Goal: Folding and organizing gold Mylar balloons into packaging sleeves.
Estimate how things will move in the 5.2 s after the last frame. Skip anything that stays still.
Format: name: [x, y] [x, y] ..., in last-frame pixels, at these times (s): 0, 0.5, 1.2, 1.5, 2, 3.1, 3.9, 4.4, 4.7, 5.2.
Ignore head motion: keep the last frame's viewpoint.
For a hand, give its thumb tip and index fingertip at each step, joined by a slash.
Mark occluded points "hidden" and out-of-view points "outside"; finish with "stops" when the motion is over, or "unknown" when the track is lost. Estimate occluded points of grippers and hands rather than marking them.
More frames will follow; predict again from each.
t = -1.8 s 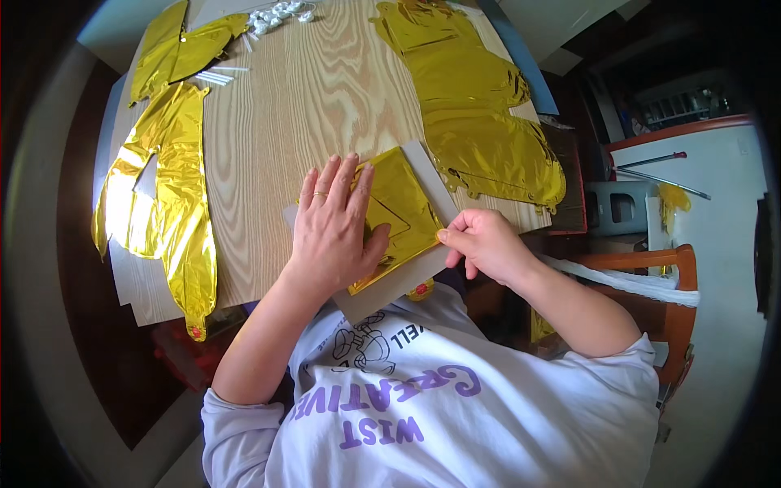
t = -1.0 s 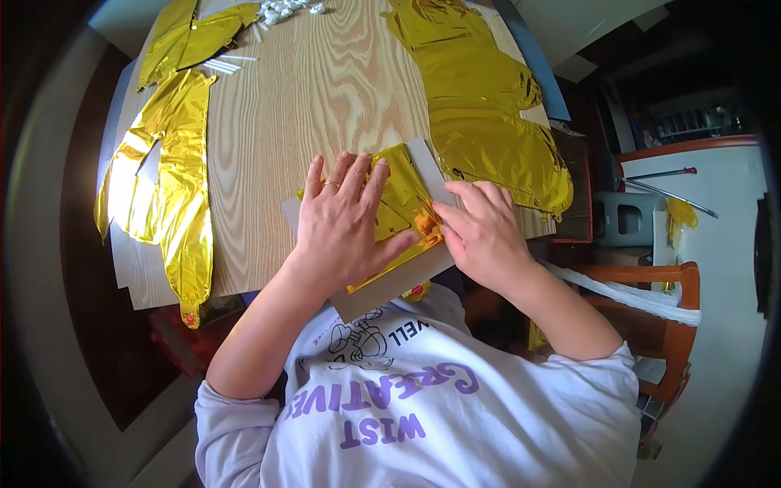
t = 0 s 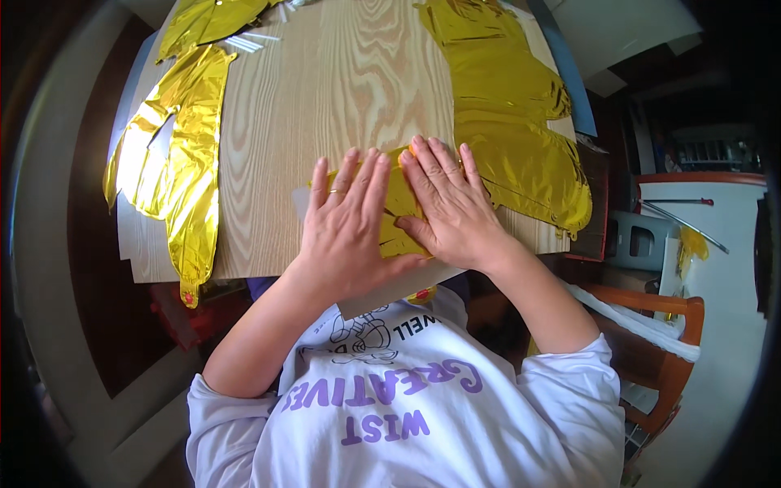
folded gold Mylar balloon: [393, 210] [379, 215] [378, 215] [372, 199] [373, 199] [396, 187] [379, 195] stops
grey cardboard backing card: [393, 229] [382, 231] [380, 230] [374, 216] [376, 215] [391, 207] [382, 210] stops
left hand: [419, 256]/[385, 158] [382, 279]/[345, 173] [355, 289]/[301, 202] [324, 245]/[291, 166] [391, 230]/[331, 165] [427, 205]/[368, 129] [392, 220]/[335, 157] [347, 265]/[325, 210] [375, 212]/[359, 159] [370, 186]/[353, 154]
right hand: [400, 223]/[409, 154] [403, 221]/[411, 153] [404, 220]/[411, 153] [396, 199]/[408, 134] unknown

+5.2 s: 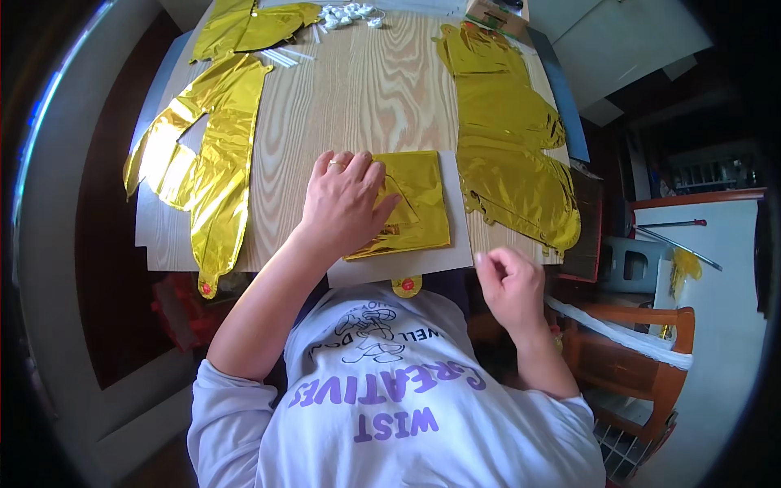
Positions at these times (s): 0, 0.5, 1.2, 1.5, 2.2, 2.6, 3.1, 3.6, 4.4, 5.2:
folded gold Mylar balloon: [397, 205] [387, 204] [382, 208] [383, 208] [372, 194] [363, 177] [377, 203] [374, 217] [376, 204] [374, 204]
grey cardboard backing card: [397, 217] [385, 216] [483, 253] [571, 87] [358, 160] [358, 160] [373, 183] [374, 197] stops
left hand: [391, 197]/[377, 168] [373, 193]/[371, 162] [370, 193]/[369, 164] [370, 194]/[368, 161] [319, 171]/[326, 138] [293, 165]/[307, 125] [304, 188]/[318, 140] [302, 198]/[322, 150] [338, 186]/[346, 148] [363, 175]/[374, 141]
right hand: [481, 255]/[489, 264] [448, 271]/[432, 283] [546, 290]/[539, 299] [605, 180]/[599, 171] [444, 148]/[449, 145] [396, 142]/[378, 116] [411, 162]/[415, 143] [410, 170]/[413, 163] [426, 188]/[436, 164] [428, 230]/[430, 233]

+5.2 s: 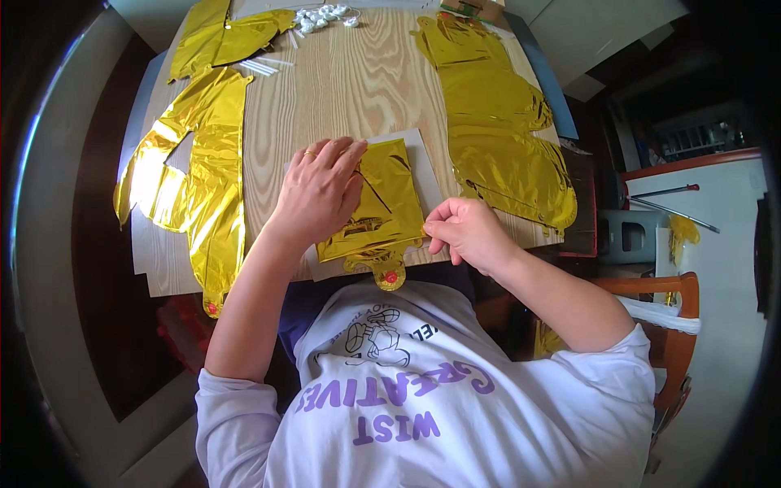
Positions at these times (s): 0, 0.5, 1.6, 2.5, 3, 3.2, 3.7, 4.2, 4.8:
left hand: [354, 177]/[361, 142] [364, 180]/[376, 142] [345, 179]/[351, 133] [394, 226]/[370, 150] [362, 244]/[326, 159] [394, 233]/[341, 161] [378, 223]/[320, 172] [336, 184]/[325, 144] [342, 263]/[349, 243]
right hand: [425, 224]/[428, 227] [416, 259]/[408, 227] [386, 185]/[391, 138] [385, 193]/[394, 142] [380, 200]/[392, 143] [381, 204]/[393, 144] stops

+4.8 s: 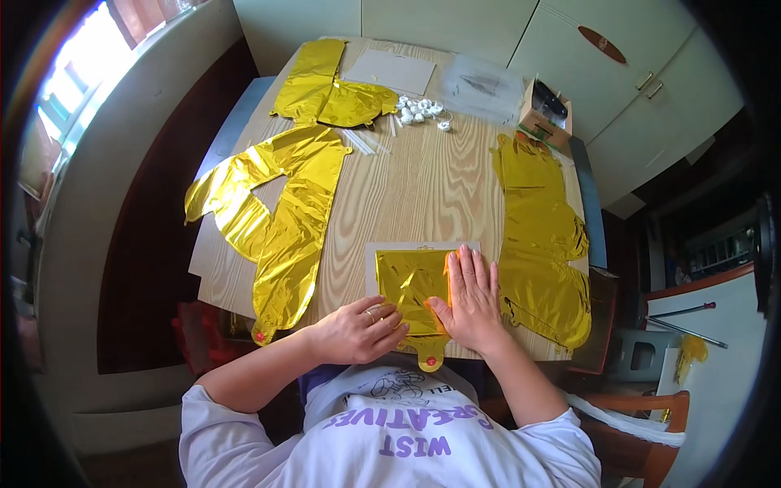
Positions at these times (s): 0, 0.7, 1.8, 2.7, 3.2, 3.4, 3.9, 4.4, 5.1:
small white ribbon roll: [444, 126] [444, 126] [477, 362] [417, 273] hidden hidden hidden hidden hidden
left hand: [388, 339]/[400, 325] [386, 330]/[402, 308] [380, 306]/[397, 293] [380, 257]/[394, 252] [385, 298]/[398, 290] [386, 319]/[399, 292] [403, 338]/[405, 265] [417, 326]/[402, 252] [386, 262]/[386, 234]
right hand: [431, 301]/[456, 253] [447, 285]/[461, 248] [490, 359]/[492, 356] [442, 313]/[440, 301] [488, 273]/[491, 264] [480, 267]/[483, 242] [435, 289]/[445, 252] [474, 271]/[482, 239] [438, 282]/[439, 241]

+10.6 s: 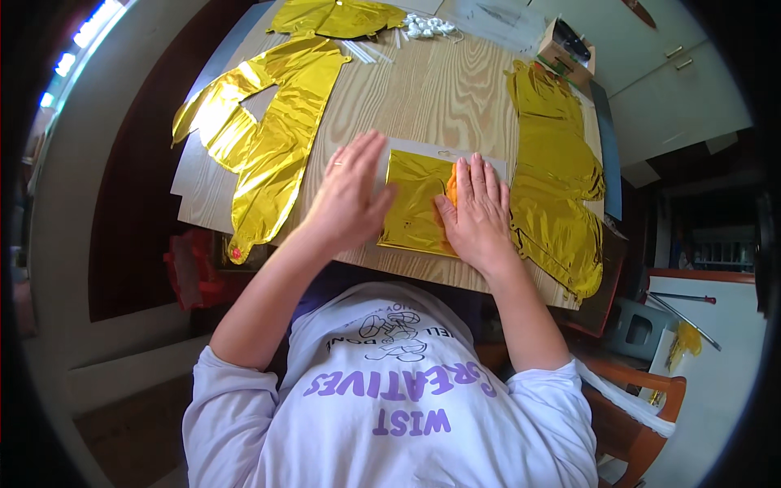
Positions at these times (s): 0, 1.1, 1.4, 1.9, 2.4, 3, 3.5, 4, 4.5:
clear plastic packaging sleeve: [494, 18] [494, 18] [494, 18] [494, 18] [494, 18] [499, 19] [502, 20] [453, 88] [443, 110]
left hand: [396, 191]/[379, 134] [429, 218]/[406, 156] [427, 209]/[404, 146] [404, 192]/[394, 142] [422, 220]/[401, 159] [418, 228]/[405, 188] [420, 223]/[411, 184] [434, 89]/[446, 36] [388, 81]/[397, 67]
right hand: [439, 198]/[468, 158] [429, 197]/[457, 157] [437, 188]/[463, 151] [436, 203]/[461, 160] [443, 194]/[463, 156] [488, 32]/[502, 34] [502, 29]/[509, 34] [452, 57]/[462, 59] [467, 171]/[476, 158]

